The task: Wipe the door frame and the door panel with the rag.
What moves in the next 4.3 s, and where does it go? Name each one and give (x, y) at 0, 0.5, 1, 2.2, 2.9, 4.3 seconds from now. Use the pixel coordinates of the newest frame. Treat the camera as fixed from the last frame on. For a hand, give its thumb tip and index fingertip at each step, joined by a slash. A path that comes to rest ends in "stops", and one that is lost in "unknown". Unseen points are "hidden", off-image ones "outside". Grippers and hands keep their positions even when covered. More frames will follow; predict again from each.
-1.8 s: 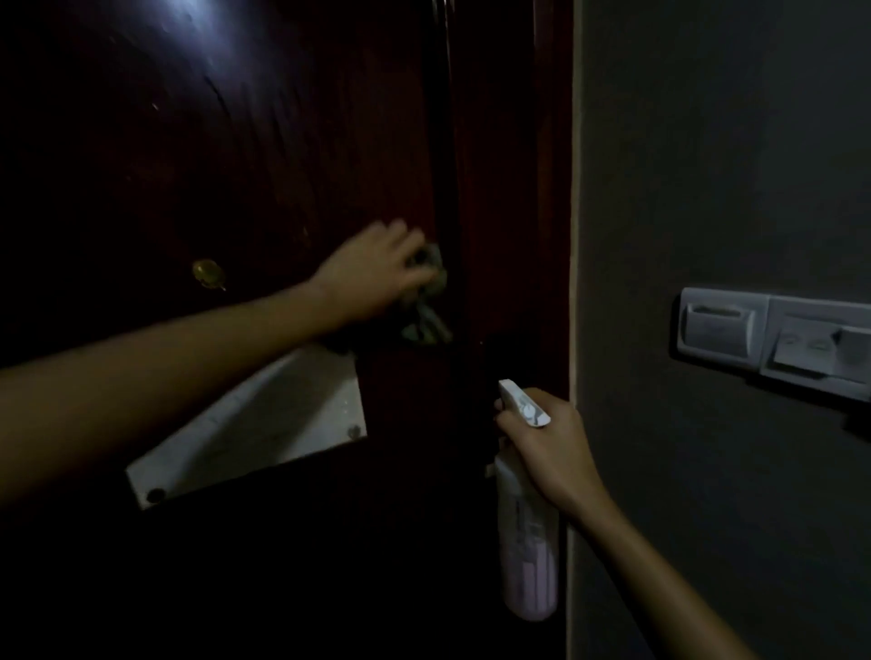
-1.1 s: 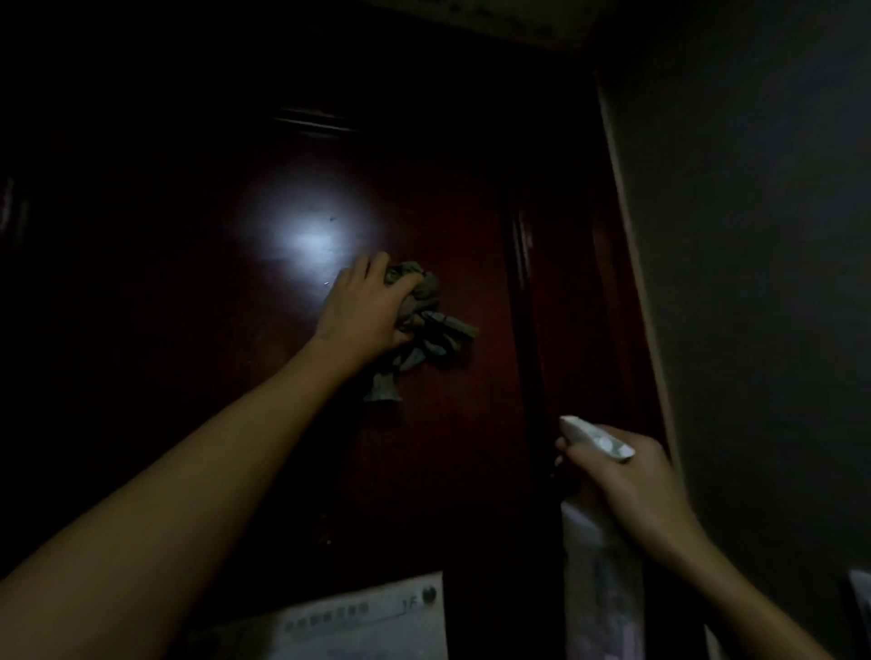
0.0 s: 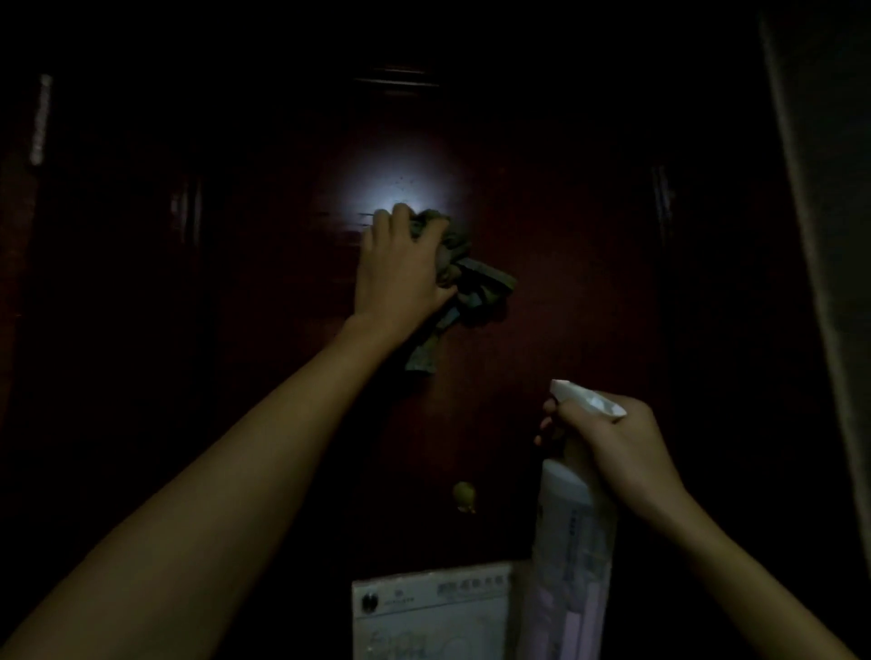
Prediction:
dark green rag: (449, 279) (688, 383) (460, 313) outside (308, 419) (411, 367)
translucent spray bottle with white nozzle: (574, 531) (833, 635) (615, 582) outside outside outside
left hand: (453, 286)/(437, 224) (679, 394)/(688, 339) (456, 320)/(448, 258) outside (308, 439)/(296, 366) (414, 381)/(386, 311)
right hand: (554, 394)/(547, 424) (778, 469)/(773, 488) (581, 403)/(571, 434) outside (425, 545)/(435, 562) (540, 586)/(544, 616)

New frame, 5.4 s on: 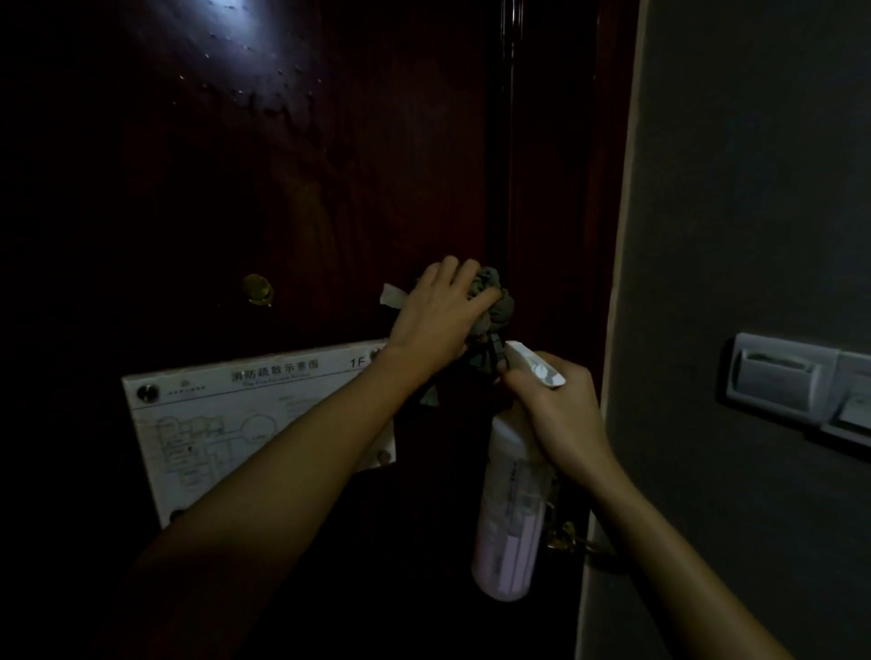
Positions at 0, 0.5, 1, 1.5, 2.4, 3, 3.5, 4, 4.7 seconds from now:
dark green rag: (479, 320) (502, 398) (531, 232) (509, 442) (514, 395) (502, 371) (511, 382) (507, 418) (505, 462)
translucent spray bottle with white nozzle: (516, 479) (585, 516) (600, 481) (614, 536) (598, 541) (599, 523) (578, 508) (575, 516) (594, 539)
left hand: (460, 338)/(486, 288) (491, 388)/(517, 360) (514, 235)/(534, 183) (496, 455)/(510, 410) (504, 407)/(517, 356) (483, 387)/(510, 336) (502, 384)/(528, 350) (494, 426)/(514, 387) (490, 462)/(516, 431)
right hand: (508, 368)/(512, 389) (566, 407)/(573, 426) (588, 385)/(599, 409) (598, 440)/(613, 463) (580, 452)/(596, 468) (576, 440)/(582, 453) (566, 427)/(565, 435) (562, 433)/(565, 444) (572, 454)/(582, 468)

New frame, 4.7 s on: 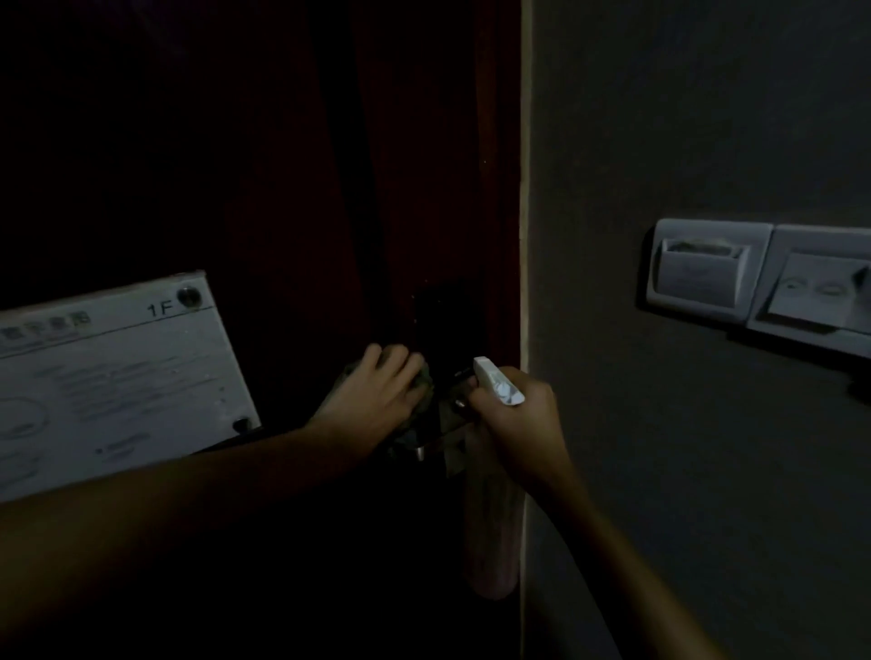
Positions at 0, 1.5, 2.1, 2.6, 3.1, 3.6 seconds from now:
dark green rag: (408, 406) (442, 346) (355, 431) (477, 233) (445, 329) (408, 286)
translucent spray bottle with white nozzle: (493, 486) (501, 478) (527, 531) (507, 467) (542, 453) (540, 469)
left hand: (390, 409)/(420, 368) (413, 376)/(441, 326) (369, 418)/(375, 382) (485, 230)/(486, 188) (436, 323)/(455, 287) (390, 277)/(422, 249)
right hand: (470, 390)/(480, 406) (481, 376)/(492, 396) (487, 399)/(504, 423) (483, 360)/(508, 380) (519, 341)/(534, 365) (522, 340)/(545, 370)

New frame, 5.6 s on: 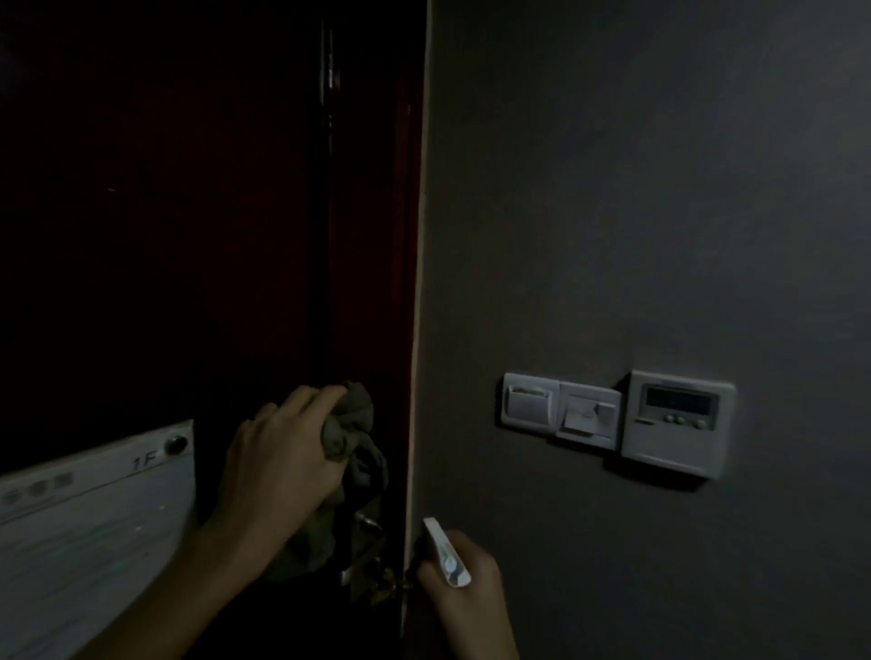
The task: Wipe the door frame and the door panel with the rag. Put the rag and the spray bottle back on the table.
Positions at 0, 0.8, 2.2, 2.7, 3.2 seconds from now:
dark green rag: (343, 469) outside hidden hidden hidden
left hand: (338, 460)/(342, 398) outside unknown

